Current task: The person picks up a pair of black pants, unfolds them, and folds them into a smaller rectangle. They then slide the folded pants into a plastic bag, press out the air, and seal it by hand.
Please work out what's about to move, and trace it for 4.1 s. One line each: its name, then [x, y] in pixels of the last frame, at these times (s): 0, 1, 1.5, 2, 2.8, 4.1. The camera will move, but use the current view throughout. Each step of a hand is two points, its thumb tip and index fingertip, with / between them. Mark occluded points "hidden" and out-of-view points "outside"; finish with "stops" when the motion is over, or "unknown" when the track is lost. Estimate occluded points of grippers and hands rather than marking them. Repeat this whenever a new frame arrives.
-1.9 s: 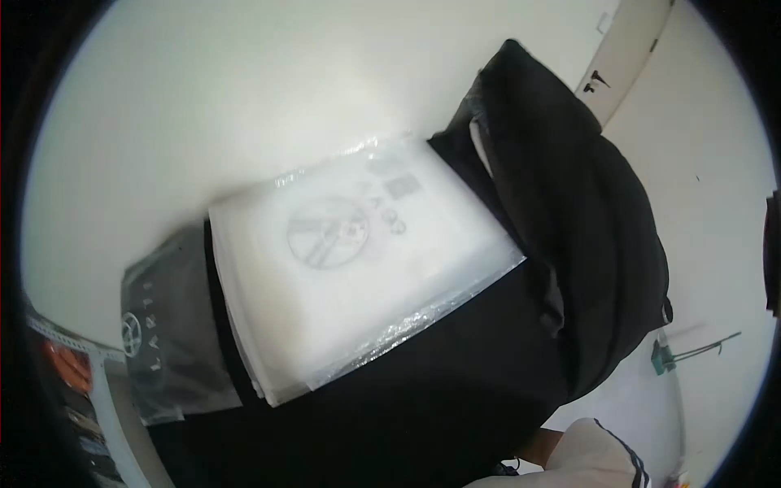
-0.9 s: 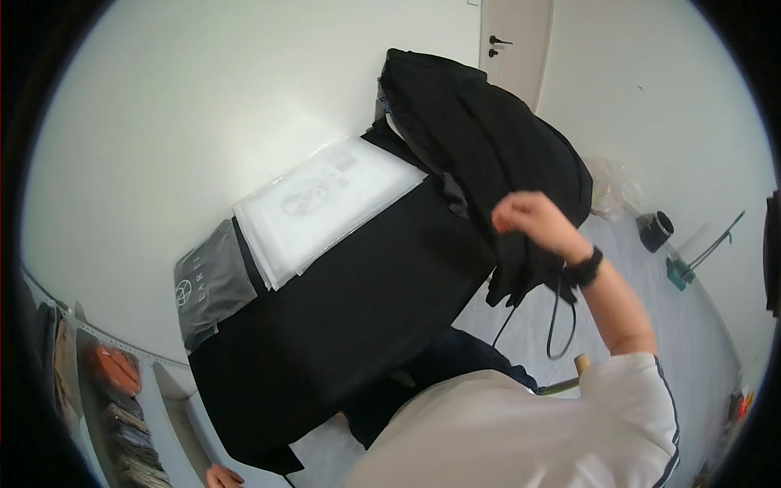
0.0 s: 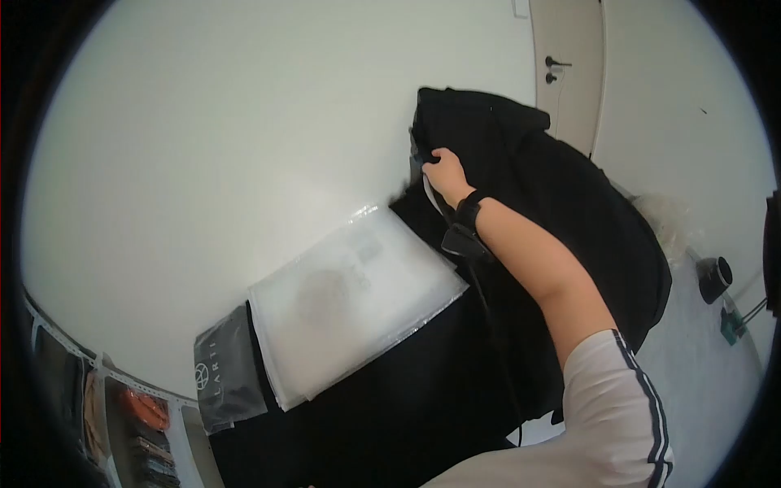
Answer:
black pants: [506, 201] [506, 201] [506, 201] [535, 209] [547, 239] [481, 388]
left hand: [313, 487]/outside [553, 453]/[554, 414] [500, 479]/[510, 445] [380, 471]/[377, 449] outside/[332, 448] outside
right hand: [425, 168]/[433, 154] [464, 397]/[455, 386] [542, 203]/[535, 198] [434, 152]/[450, 140] [653, 165]/[584, 159] [580, 439]/[586, 394]

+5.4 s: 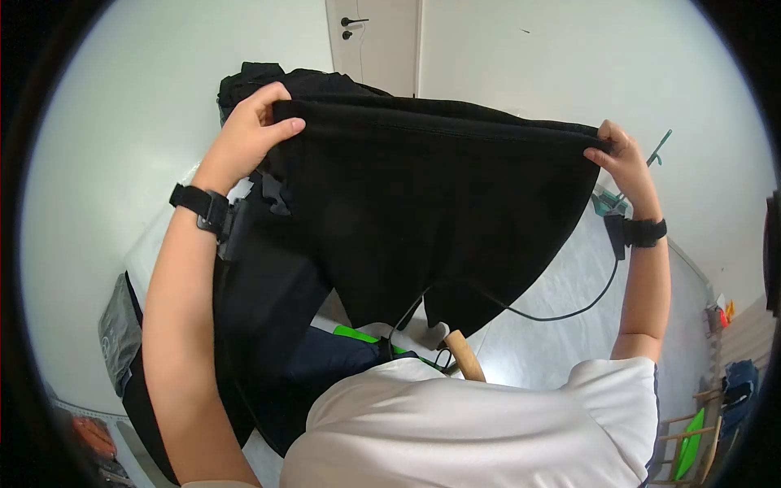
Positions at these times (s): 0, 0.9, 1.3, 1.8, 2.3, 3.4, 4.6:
black pants: [403, 220] [409, 274] [366, 293] [346, 258] [369, 262] [386, 226] [311, 237]
left hand: [301, 131]/[297, 116] [327, 130]/[353, 107] [329, 147]/[349, 121] [302, 210]/[320, 142] [330, 273]/[301, 247] [372, 185]/[372, 168] [213, 139]/[214, 108]
right hand: [587, 153]/[609, 151] [411, 126]/[391, 122] [373, 161]/[354, 167] [387, 158]/[372, 167] [407, 169]/[398, 166] [441, 258]/[436, 236] [417, 303]/[418, 296]

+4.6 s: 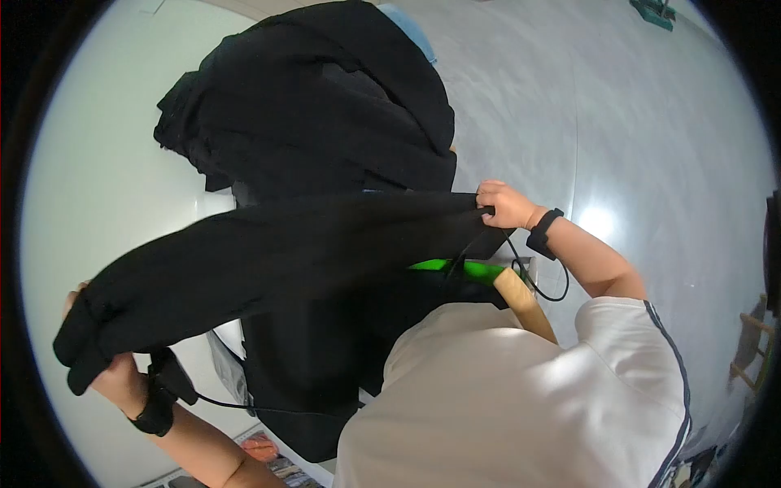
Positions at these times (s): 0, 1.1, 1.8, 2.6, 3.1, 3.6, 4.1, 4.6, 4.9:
black pants: [287, 250] [227, 389] [277, 361] [279, 336] [235, 332] [261, 312] [274, 315] [266, 346] [265, 347]
left hand: [103, 319]/[83, 296] outside [274, 443]/[281, 440] [280, 443]/[281, 443] [262, 449]/[263, 449] [276, 444]/[274, 443] [317, 393]/[287, 375] [292, 377]/[287, 370] [284, 360]/[269, 357]
right hand: [485, 219]/[483, 209] [233, 72]/[237, 33] [249, 143]/[237, 135] [243, 162]/[241, 142] [162, 90]/[167, 71] [259, 71]/[276, 47] [259, 64]/[273, 45] [297, 338]/[276, 338] [273, 331]/[270, 324]

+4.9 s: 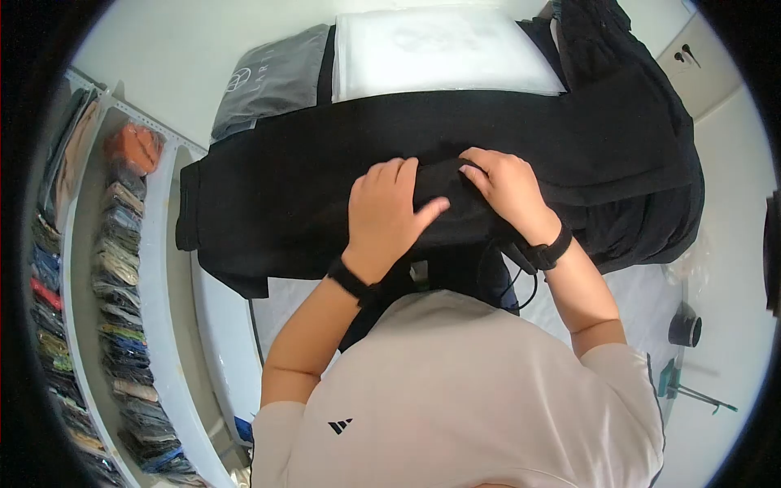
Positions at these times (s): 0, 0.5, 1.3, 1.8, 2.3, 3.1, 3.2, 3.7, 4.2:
black pants: [427, 159] [430, 152] [368, 182] [359, 181] [364, 179] [382, 161] [383, 161] [444, 165] [457, 154]
left hand: [426, 195]/[417, 169] [406, 174]/[408, 159] [269, 255]/[278, 238] [317, 264]/[331, 245] [303, 256]/[318, 238] [308, 189]/[299, 197] [305, 197]/[300, 195] [308, 262]/[322, 238] [323, 261]/[333, 245]
right hand: [465, 171]/[466, 161] [393, 216]/[388, 192] [347, 290]/[338, 273] [393, 292]/[360, 279] [439, 236]/[421, 205] [452, 181]/[449, 152] [453, 195]/[451, 168] [551, 195]/[551, 185] [609, 86]/[604, 76]

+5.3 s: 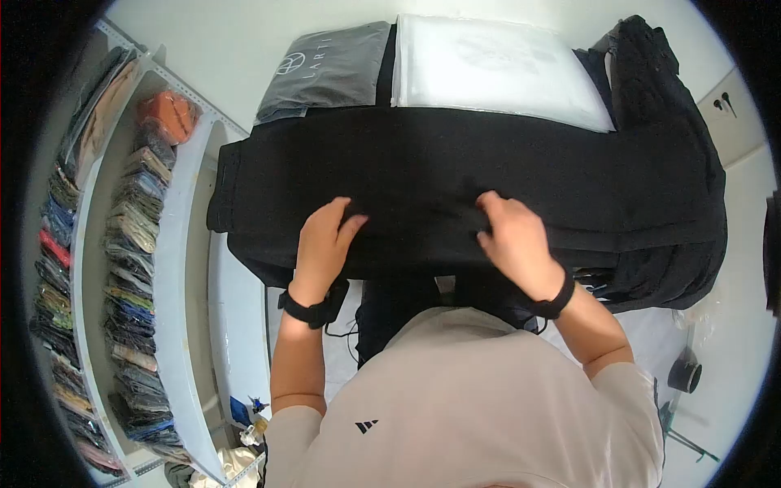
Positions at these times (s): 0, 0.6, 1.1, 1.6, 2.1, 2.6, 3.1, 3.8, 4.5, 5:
black pants: [439, 183] [438, 179] [427, 190] [432, 189] [476, 186] [534, 196] [513, 185] [450, 190] [407, 202] [540, 202]
left hand: [358, 221]/[352, 207] [367, 193]/[351, 196] [219, 234]/[215, 233] [223, 189]/[236, 184] [224, 241]/[203, 211] [220, 245]/[197, 218] [200, 222]/[204, 218] [145, 199]/[145, 185] [86, 206]/[103, 197] [591, 83]/[541, 82]
right hand: [483, 234]/[485, 209] [544, 223]/[550, 208] [455, 272]/[429, 231] [415, 268]/[385, 242] [403, 299]/[385, 263] [680, 198]/[694, 188] [669, 180]/[688, 180] [706, 143]/[694, 139] [604, 199]/[604, 196] [599, 196]/[605, 190]

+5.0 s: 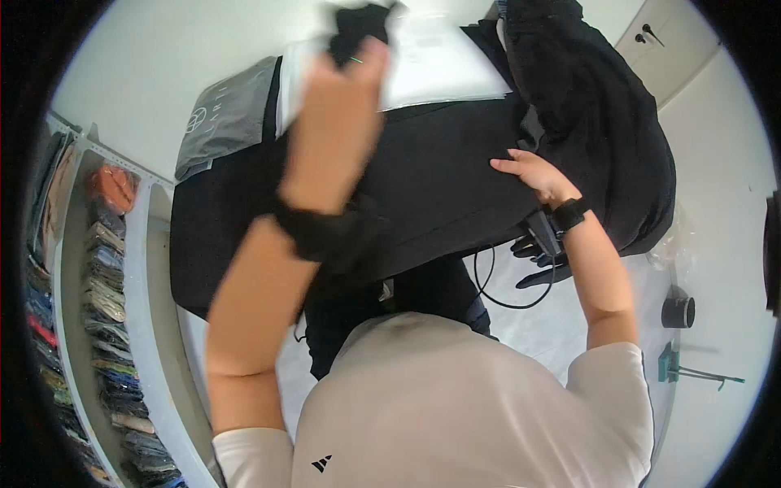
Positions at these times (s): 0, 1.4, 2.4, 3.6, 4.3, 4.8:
black pants: [409, 189] [346, 213] [331, 210] [446, 171] [440, 180] [437, 175]
left hand: [380, 51]/[349, 74] [242, 275]/[235, 275] [230, 283]/[236, 265] [477, 258]/[492, 214] [348, 144]/[340, 141] [341, 102]/[352, 108]
right hand: [492, 162]/[508, 154] [491, 170]/[488, 158] [469, 179]/[473, 138] [501, 163]/[493, 166] [505, 166]/[494, 161] [510, 166]/[497, 158]

